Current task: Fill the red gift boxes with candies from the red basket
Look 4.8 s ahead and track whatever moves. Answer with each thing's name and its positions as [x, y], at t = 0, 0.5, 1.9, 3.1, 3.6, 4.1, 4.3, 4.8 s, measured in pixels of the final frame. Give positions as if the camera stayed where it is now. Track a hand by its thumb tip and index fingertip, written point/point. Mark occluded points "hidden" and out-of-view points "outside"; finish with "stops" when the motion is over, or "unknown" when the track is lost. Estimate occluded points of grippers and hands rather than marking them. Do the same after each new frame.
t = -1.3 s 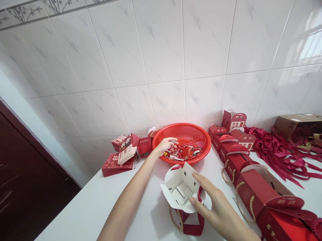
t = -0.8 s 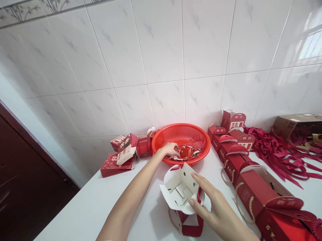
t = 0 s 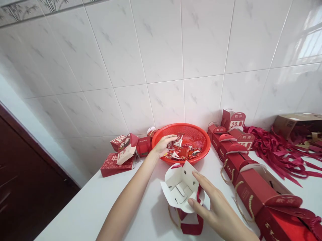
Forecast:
handful of red and white wrapped candies: [175, 142] [176, 194] stops
red candy packet: hidden hidden [175, 146] [185, 187] [180, 198] stops
left hand: [179, 138]/[177, 138] [184, 152]/[188, 151] [177, 147]/[179, 145] [181, 169]/[189, 160] [170, 182]/[176, 166] [168, 182]/[165, 181] [170, 179]/[161, 181] [167, 170]/[172, 176]
right hand: [191, 198]/[191, 172] [190, 200]/[190, 170] [190, 200]/[189, 170] [190, 202]/[190, 170] [189, 200]/[190, 169] [194, 194]/[192, 172] stops

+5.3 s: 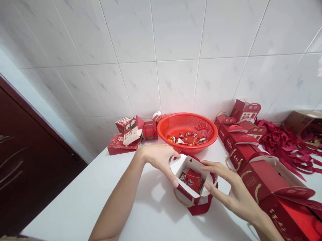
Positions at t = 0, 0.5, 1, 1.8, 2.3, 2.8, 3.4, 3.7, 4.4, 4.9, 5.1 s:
red gift box with rope handles and ribbon: [192, 182] [193, 184] [193, 189] [191, 190] [192, 188] [188, 188] [190, 190] [190, 189] [208, 175] [319, 131] [281, 139]
left hand: [181, 184]/[169, 164] [185, 175]/[187, 159] [191, 185]/[194, 168] [188, 177]/[191, 166] [180, 188]/[193, 170] [158, 162]/[170, 156] [184, 184]/[187, 176] [183, 185]/[185, 174] [208, 182]/[200, 163] [318, 132]/[288, 113] [289, 147]/[271, 132]
right hand: [205, 181]/[198, 170] [208, 178]/[218, 187] [210, 179]/[220, 188] [209, 181]/[218, 186] [206, 189]/[210, 190] [204, 194]/[192, 188] [204, 195]/[194, 174] [204, 196]/[197, 171] [253, 186]/[253, 166] [294, 208]/[282, 189] [300, 205]/[275, 188]

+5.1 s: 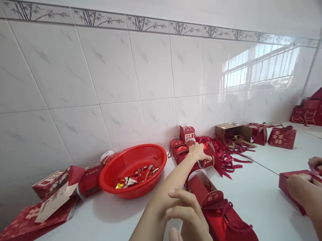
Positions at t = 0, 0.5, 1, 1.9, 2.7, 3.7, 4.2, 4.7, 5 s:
red gift box with rope handles and ribbon: [206, 155] [193, 165] [193, 165] [193, 165] [193, 165] [193, 165] [193, 165] hidden hidden
white and red gift box with cartoon couple: [59, 194] [59, 194] [63, 196] outside [129, 230] outside outside [138, 238] [138, 237]
left hand: [212, 159]/[202, 149] [193, 158]/[193, 151] [73, 203]/[75, 177] [71, 201]/[73, 210] [130, 209]/[133, 212] [137, 192]/[141, 185] [138, 192]/[145, 189] [138, 195]/[142, 195] [140, 186]/[145, 179]
right hand: [175, 228]/[167, 218] [165, 219]/[158, 222] [155, 223]/[148, 230] [142, 226]/[140, 207] [139, 223]/[133, 210] [140, 220]/[133, 225] [142, 219]/[143, 227] [144, 215]/[142, 212] [144, 216]/[142, 212]

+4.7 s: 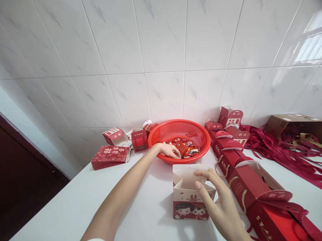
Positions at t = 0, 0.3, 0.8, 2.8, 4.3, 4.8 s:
handful of red wrapped candies: hidden [177, 146] [175, 142] [179, 148] [185, 158] [184, 192]
left hand: [177, 160]/[180, 161] [181, 154]/[183, 150] [180, 135]/[178, 142] [185, 152]/[187, 151] [200, 160]/[198, 146] [174, 142]/[176, 143]

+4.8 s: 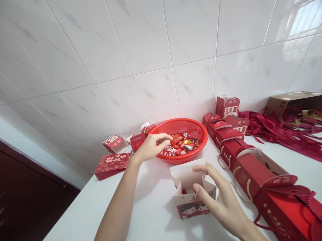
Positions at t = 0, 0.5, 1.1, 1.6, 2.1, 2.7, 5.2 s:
white and red gift box with cartoon couple: [193, 193] [192, 194] [192, 195] [191, 196] [191, 197] [191, 199] [277, 146]
left hand: [170, 142]/[173, 143] [167, 155]/[172, 143] [166, 149]/[169, 143] [165, 157]/[169, 156] [175, 146]/[172, 141] [172, 132]/[170, 132] [266, 134]/[264, 130]

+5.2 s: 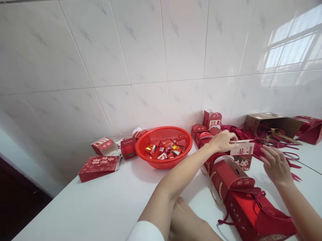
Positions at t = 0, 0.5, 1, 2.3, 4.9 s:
white and red gift box with cartoon couple: [242, 155] [246, 150] hidden hidden hidden
red floral-patterned gift box: [99, 168] [99, 168] [95, 168] [163, 184] [164, 186]
left hand: [236, 145]/[235, 142] [140, 138]/[141, 137] [103, 177]/[115, 158] [168, 166]/[169, 159] [165, 155]/[168, 155]

